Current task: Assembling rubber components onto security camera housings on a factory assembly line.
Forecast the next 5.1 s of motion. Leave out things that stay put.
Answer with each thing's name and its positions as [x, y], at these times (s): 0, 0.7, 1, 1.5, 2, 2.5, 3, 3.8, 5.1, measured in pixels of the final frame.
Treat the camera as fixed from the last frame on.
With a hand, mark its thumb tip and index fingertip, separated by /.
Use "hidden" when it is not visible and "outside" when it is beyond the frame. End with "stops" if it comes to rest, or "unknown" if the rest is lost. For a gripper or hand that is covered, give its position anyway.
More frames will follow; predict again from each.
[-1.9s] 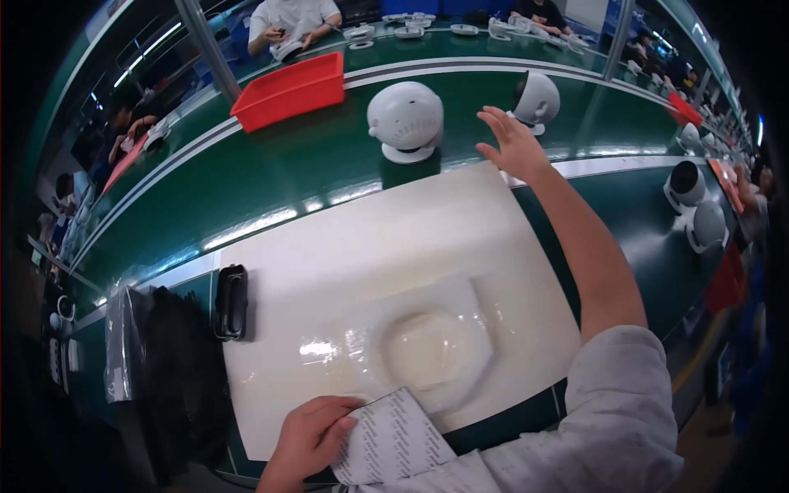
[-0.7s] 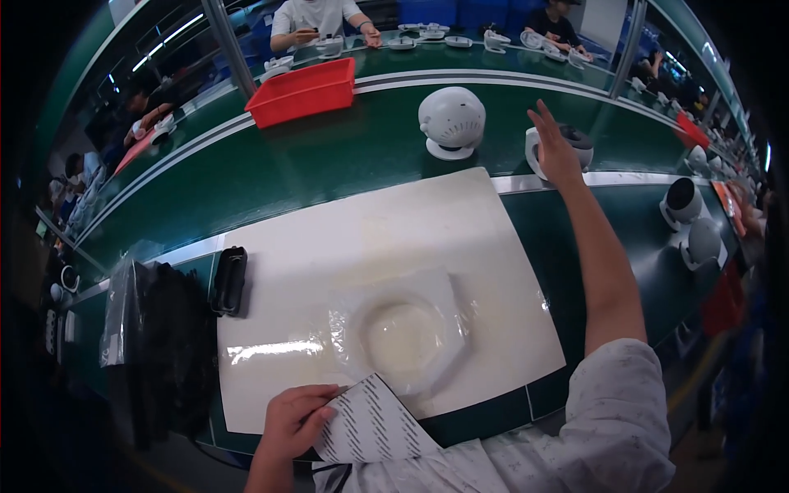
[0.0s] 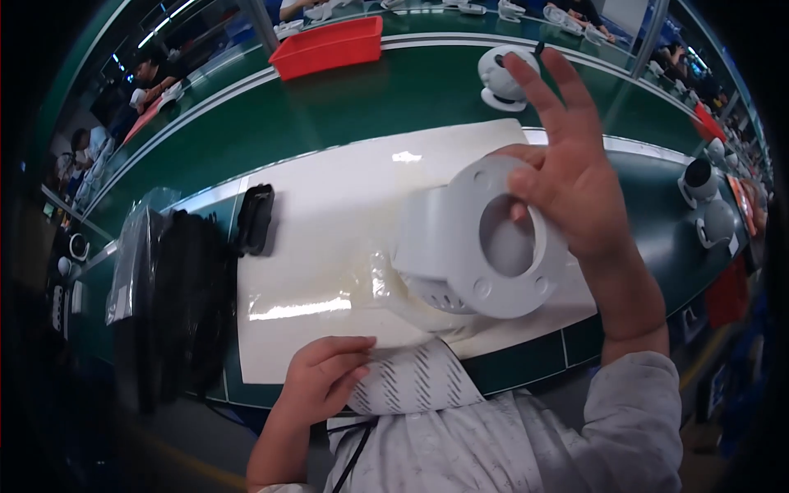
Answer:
white camera housing: [475, 240] [445, 270] stops
perforated black rubber pad sheet: [409, 380] [449, 396] [449, 393] [451, 389] [451, 386] [452, 386] [454, 386] [454, 385] [558, 438]
left hand: [365, 370]/[367, 360] [430, 386]/[424, 375] [428, 381]/[425, 370] [425, 374]/[421, 365] [425, 371]/[419, 363] unknown
right hand: [525, 174]/[548, 56] [517, 213]/[561, 84] [524, 217]/[563, 85] [510, 250]/[507, 156] [527, 243]/[504, 188] [534, 286]/[489, 248] [473, 263]/[471, 253] [466, 276]/[463, 254] [688, 299]/[666, 350]

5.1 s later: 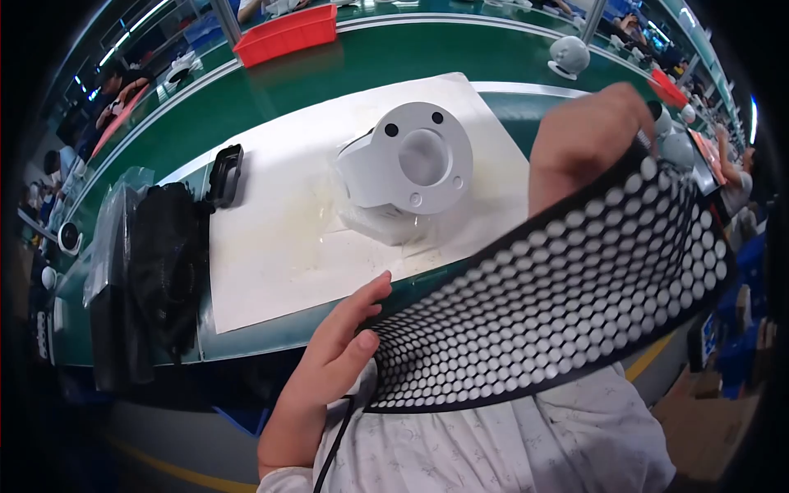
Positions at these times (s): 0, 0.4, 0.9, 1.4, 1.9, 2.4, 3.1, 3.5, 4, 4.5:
perforated black rubber pad sheet: [555, 302] [462, 253] [486, 246] [359, 279] [359, 287] [123, 324] [237, 425] [229, 390] hidden hidden
left hand: [379, 336]/[380, 279] [309, 347]/[343, 300] [367, 306]/[373, 276] [193, 318]/[193, 303] [175, 330]/[176, 314] [128, 434]/[122, 422] [235, 480]/[232, 477] [209, 413]/[205, 412] [194, 435]/[188, 443] [111, 364]/[97, 371]
right hand: [633, 136]/[632, 188] [606, 128]/[612, 162] [553, 132]/[532, 154] [503, 226]/[483, 166] [487, 201]/[457, 177] [574, 183]/[559, 159] [568, 154]/[550, 139] [574, 158]/[554, 141] [582, 132]/[563, 124] [575, 144]/[559, 137]

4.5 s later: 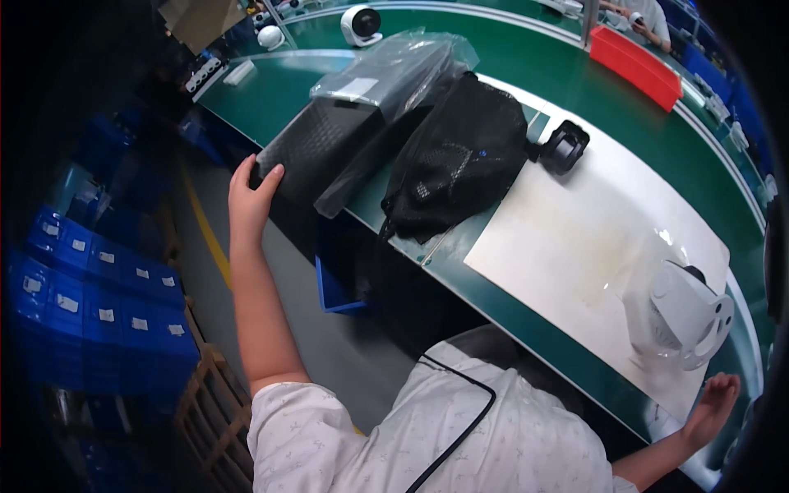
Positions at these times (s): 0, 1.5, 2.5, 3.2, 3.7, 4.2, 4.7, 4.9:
full black rubber pad sheet: [314, 142] [91, 332] [659, 409] [643, 387] [633, 391] [627, 394] [624, 389] [608, 388]
left hand: [280, 167]/[252, 155] [112, 271]/[66, 290] [612, 423]/[644, 297] [607, 397]/[639, 339] [610, 392]/[625, 366] [594, 385]/[618, 377] [586, 384]/[620, 372] [584, 384]/[617, 374]
right hand: [731, 391]/[731, 375] [729, 408]/[734, 391] [651, 440]/[694, 405] [646, 415]/[688, 379] [639, 413]/[666, 398] [651, 419]/[679, 398] [648, 408]/[669, 404] [648, 409]/[662, 411]

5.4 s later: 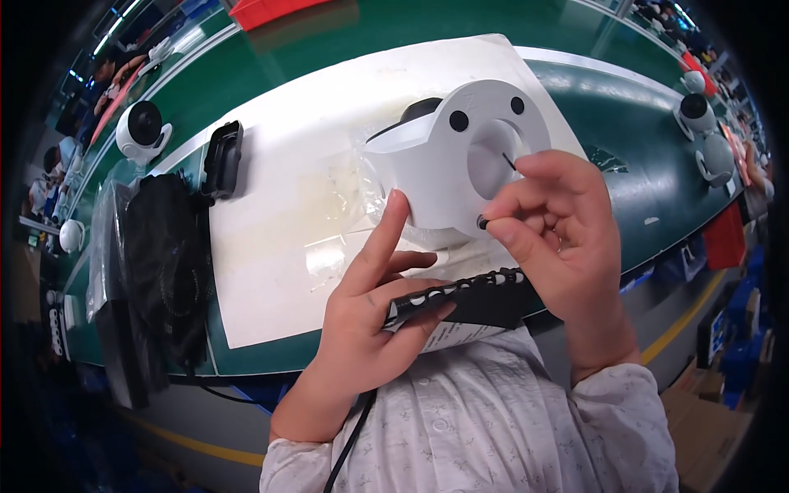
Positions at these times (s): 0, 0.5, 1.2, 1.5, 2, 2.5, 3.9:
white camera housing: [459, 158] [459, 158] [459, 158] [458, 166] outside [494, 3] [494, 3]
white camera housing: [143, 131] [143, 131] [143, 131] [143, 131] [143, 131] [143, 131] [442, 161]
full black rubber pad sheet: [459, 303] [462, 300] [464, 303] [463, 307] [285, 317] [272, 315] [402, 309]
left hand: [440, 308]/[443, 282] [440, 309]/[439, 281] [446, 312]/[442, 284] [442, 315]/[441, 290] [265, 339]/[245, 308] [259, 329]/[249, 308] [380, 319]/[368, 307]
right hand: [501, 226]/[515, 162] [530, 242]/[553, 195] [539, 235]/[540, 200] [543, 189]/[515, 167] [455, 26]/[454, 22] [233, 100]/[247, 94] [465, 240]/[471, 180]

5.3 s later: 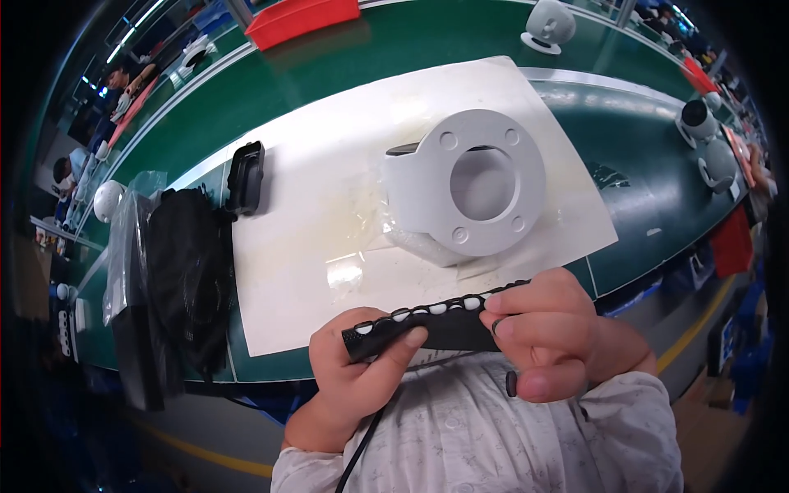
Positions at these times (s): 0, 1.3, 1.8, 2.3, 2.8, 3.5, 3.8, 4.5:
full black rubber pad sheet: [432, 327] [473, 313] [467, 317] [476, 317] [483, 328] [484, 323] [484, 321] [455, 344]
left hand: [417, 332]/[400, 333] [451, 323]/[445, 297] [454, 327]/[445, 301] [456, 325]/[453, 299] [469, 333]/[467, 310] unknown
right hand: [482, 339]/[488, 390] [544, 181]/[560, 57] [482, 153]/[467, 67] [526, 190]/[457, 151] [519, 226]/[515, 215] [515, 242]/[509, 230] [523, 256]/[503, 232] [491, 329]/[494, 318]

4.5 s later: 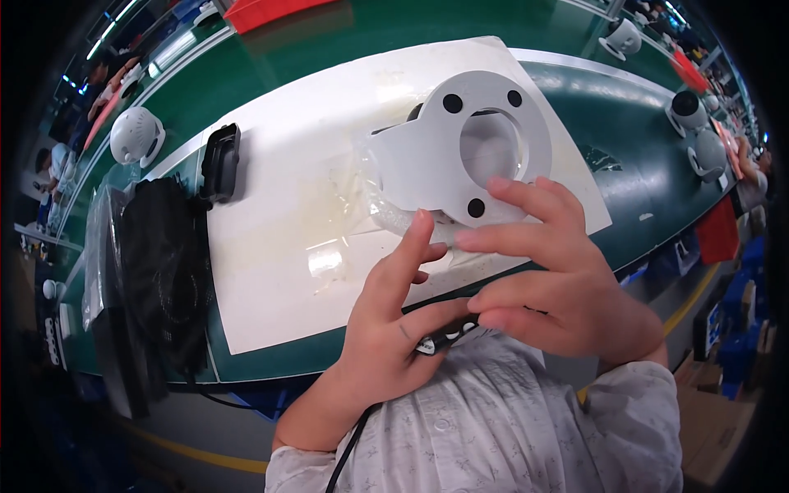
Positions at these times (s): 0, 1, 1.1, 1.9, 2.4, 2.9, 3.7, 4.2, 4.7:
white camera housing: [461, 152] [461, 152] [461, 152] outside [496, 6] stops
white camera housing: [136, 138] [136, 138] [136, 138] [136, 138] [136, 138] [161, 78] [452, 149] [458, 154] [458, 154]
full black rubber pad sheet: [451, 333] [489, 306] [491, 304] [332, 312] [310, 328] [301, 328] [409, 310] [422, 326] [403, 312]
left hand: [446, 325]/[470, 302] [458, 316]/[466, 289] [460, 316]/[468, 289] [312, 332]/[292, 312] [298, 347]/[282, 329] [290, 343]/[272, 323] [382, 330]/[364, 306] [383, 342]/[378, 328] [375, 333]/[351, 311]
right hand: [493, 314]/[495, 303] [545, 237]/[550, 194] [551, 227]/[563, 166] [443, 24]/[440, 22] [219, 112]/[227, 112] [239, 72]/[247, 63] [524, 121]/[506, 122] [515, 294]/[513, 268] [523, 299]/[541, 301]

